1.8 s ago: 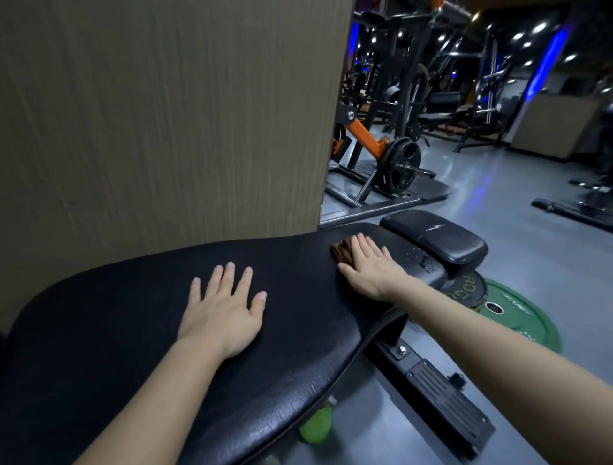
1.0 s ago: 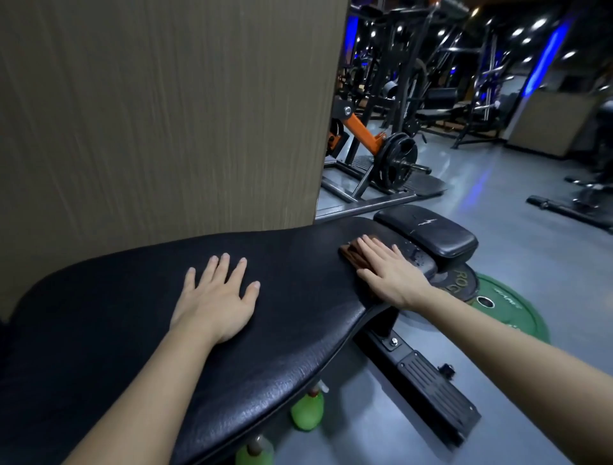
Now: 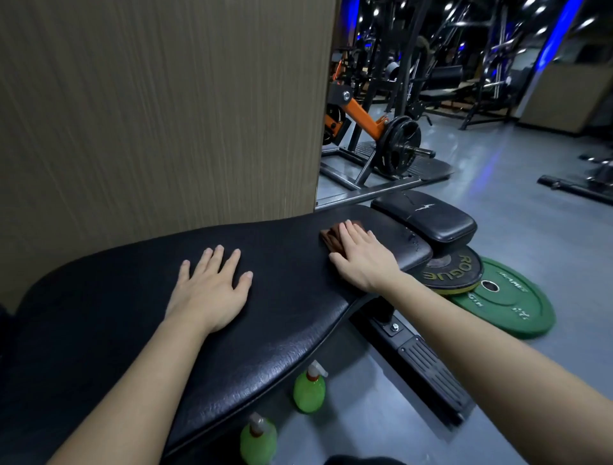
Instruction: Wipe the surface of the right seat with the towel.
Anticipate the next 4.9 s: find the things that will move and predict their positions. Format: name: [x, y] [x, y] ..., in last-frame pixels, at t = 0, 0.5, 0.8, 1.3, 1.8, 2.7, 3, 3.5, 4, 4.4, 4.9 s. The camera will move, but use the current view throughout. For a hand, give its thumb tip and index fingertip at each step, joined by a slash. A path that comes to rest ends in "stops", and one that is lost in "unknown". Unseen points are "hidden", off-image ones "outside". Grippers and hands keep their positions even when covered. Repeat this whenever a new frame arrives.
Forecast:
brown towel: [335, 238] [393, 242] [392, 229] [351, 251] [363, 217] [352, 212] [299, 227] [364, 248] [348, 238] [345, 254] [399, 232]
left hand: [247, 270]/[236, 247] [298, 273]/[288, 244] [301, 273]/[290, 248] [301, 275]/[289, 249] [300, 273]/[280, 244] [300, 274]/[279, 246] [301, 273]/[278, 245] [300, 274]/[274, 247] [299, 272]/[276, 247] [302, 274]/[278, 248] [335, 251]/[322, 230]
right hand: [334, 252]/[342, 223] [397, 254]/[403, 228] [394, 235]/[398, 225] [365, 268]/[358, 236] [364, 221]/[369, 215] [354, 215]/[357, 207] [304, 228]/[302, 215] [375, 256]/[365, 231] [358, 244]/[348, 222] [347, 269]/[351, 249] [410, 240]/[403, 213]

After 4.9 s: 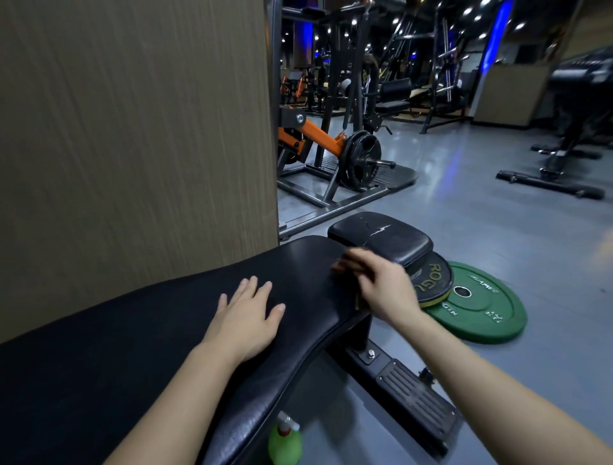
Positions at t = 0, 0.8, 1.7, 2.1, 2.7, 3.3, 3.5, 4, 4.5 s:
brown towel: [349, 268] [387, 219] [370, 219] [370, 234] [372, 215] [381, 233] [381, 226] [339, 217] [399, 233]
left hand: [280, 302]/[268, 277] [312, 275]/[301, 252] stops
right hand: [361, 276]/[350, 249] [391, 223]/[387, 215] [376, 222]/[374, 217] [372, 242]/[371, 228] [378, 217]/[375, 207] [384, 234]/[383, 221] [384, 227]/[383, 218] [339, 219]/[337, 213] [403, 231]/[400, 224]

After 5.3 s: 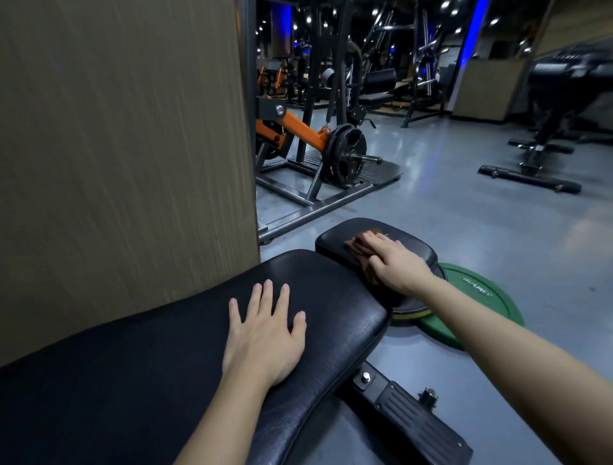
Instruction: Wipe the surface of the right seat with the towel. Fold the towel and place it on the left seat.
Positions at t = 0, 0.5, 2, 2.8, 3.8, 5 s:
brown towel: [363, 252] [333, 226] outside outside outside hidden
left hand: [298, 308]/[283, 278] [299, 308]/[284, 277] outside outside outside unknown
right hand: [376, 257]/[365, 233] [335, 230]/[329, 219] outside outside outside unknown

